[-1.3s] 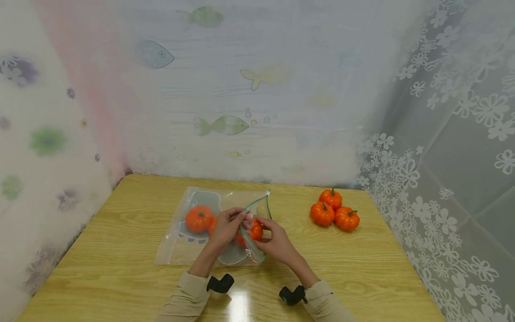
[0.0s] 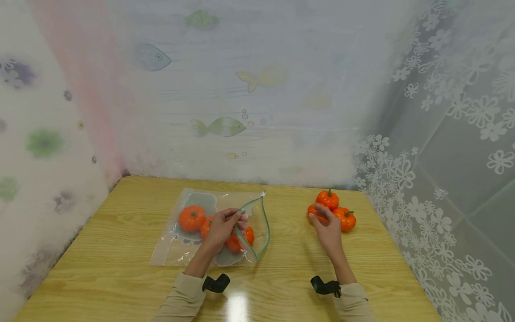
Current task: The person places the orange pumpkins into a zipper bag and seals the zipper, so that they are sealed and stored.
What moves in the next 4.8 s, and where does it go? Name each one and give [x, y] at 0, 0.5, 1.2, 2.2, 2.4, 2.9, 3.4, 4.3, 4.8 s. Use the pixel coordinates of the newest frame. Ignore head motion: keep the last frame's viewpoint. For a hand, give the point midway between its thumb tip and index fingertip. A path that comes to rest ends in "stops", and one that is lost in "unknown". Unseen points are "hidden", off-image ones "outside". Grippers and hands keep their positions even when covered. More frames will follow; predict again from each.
small orange pumpkin: [318, 214] [318, 214] [315, 213] [305, 211] [303, 211] [302, 212] [289, 221] [273, 234] [266, 237]
right hand: [309, 210] [326, 216] [321, 214] [306, 209] [304, 209] [301, 211] [289, 220] [274, 233] [265, 236]

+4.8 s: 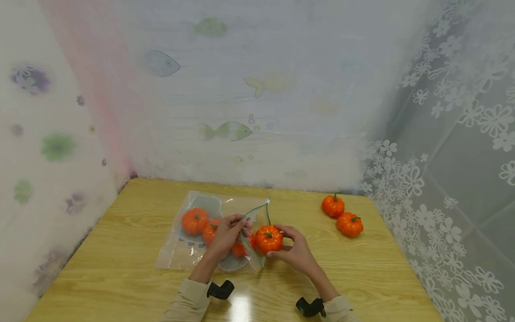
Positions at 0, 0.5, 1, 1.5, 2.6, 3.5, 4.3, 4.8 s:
small orange pumpkin: [195, 221] [188, 219] stops
small orange pumpkin: [212, 232] [207, 231] [203, 230] [202, 228] [195, 236] [188, 241] stops
small orange pumpkin: [241, 245] [236, 245] [232, 247] [232, 244] [216, 238] [210, 245] stops
small orange pumpkin: [269, 239] [262, 237] [256, 240] [258, 236] [252, 237] [246, 244] stops
right hand: [268, 238] [258, 238] [253, 241] [255, 236] [250, 237] [254, 233] [328, 215] [352, 223]

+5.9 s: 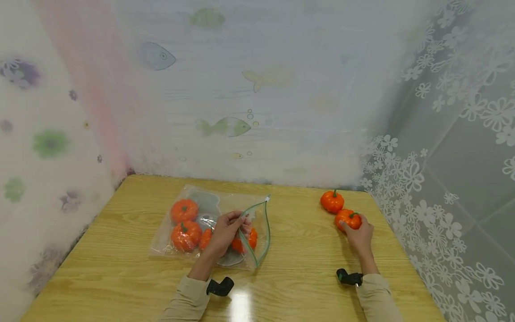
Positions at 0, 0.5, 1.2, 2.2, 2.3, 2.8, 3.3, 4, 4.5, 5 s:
small orange pumpkin: [186, 236] [186, 236] [186, 236] [186, 236] [186, 236] [186, 236] [184, 242] [180, 242] stops
small orange pumpkin: [245, 239] [245, 239] [245, 239] [245, 239] [245, 239] [242, 245] [240, 248] [236, 246] [234, 225] [230, 222]
small orange pumpkin: [348, 221] [348, 214] [294, 219] [265, 239] [265, 241] [266, 252] [267, 248] [261, 252] [254, 245] [249, 244]
right hand: [349, 218] [346, 210] [297, 219] [267, 237] [267, 238] [267, 247] [267, 244] [260, 246] [252, 242] [251, 241]

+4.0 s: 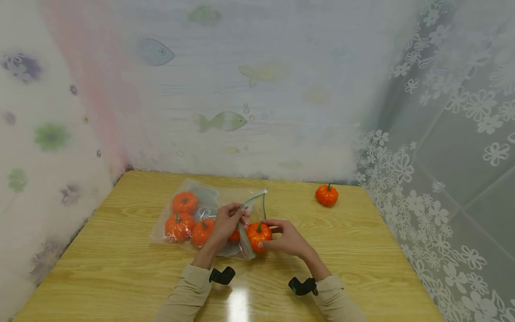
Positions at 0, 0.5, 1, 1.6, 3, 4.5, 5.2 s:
small orange pumpkin: [234, 233] [232, 213] [229, 210] [225, 208] stops
small orange pumpkin: [258, 237] [252, 231] [247, 230] [242, 230] stops
small orange pumpkin: [327, 195] [327, 195] [327, 195] [327, 195] [327, 195] [326, 192] [303, 179]
right hand: [258, 233] [250, 228] [249, 227] [249, 226] [331, 196] [328, 191] [306, 180]

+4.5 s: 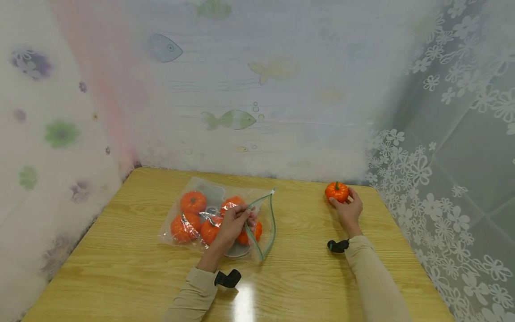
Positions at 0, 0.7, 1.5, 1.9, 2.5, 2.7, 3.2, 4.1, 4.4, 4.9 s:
small orange pumpkin: [212, 232] [212, 232] [212, 232] [212, 232] [204, 218] [203, 213] stops
small orange pumpkin: [233, 208] [233, 208] [233, 208] [226, 202] [214, 195] stops
small orange pumpkin: [249, 232] [249, 232] [249, 232] [240, 231] [235, 222] [233, 218] [228, 207] [229, 201] stops
small orange pumpkin: [336, 193] [312, 180] [266, 229] [259, 231] [254, 223] [252, 223] [241, 230] [237, 228] stops
right hand: [338, 192] [315, 181] [274, 229] [263, 232] [255, 227] [254, 226] [247, 227] [254, 222] [265, 212] [275, 205]

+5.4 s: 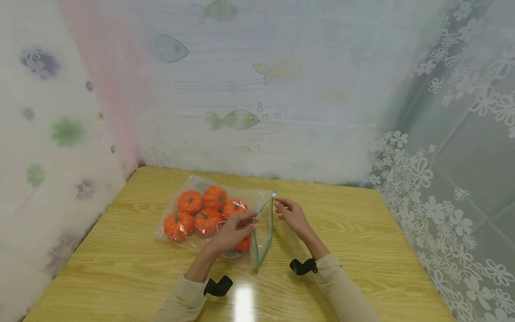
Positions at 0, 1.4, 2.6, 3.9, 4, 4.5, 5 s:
clear zipper bag with green seal: [219, 219] [225, 213] stops
left hand: [255, 218] [266, 258] [277, 267] [270, 183] [269, 182] [267, 181] [262, 179]
right hand: [273, 200] [271, 185] [275, 184] [272, 185] [272, 184] [269, 188] [269, 204]

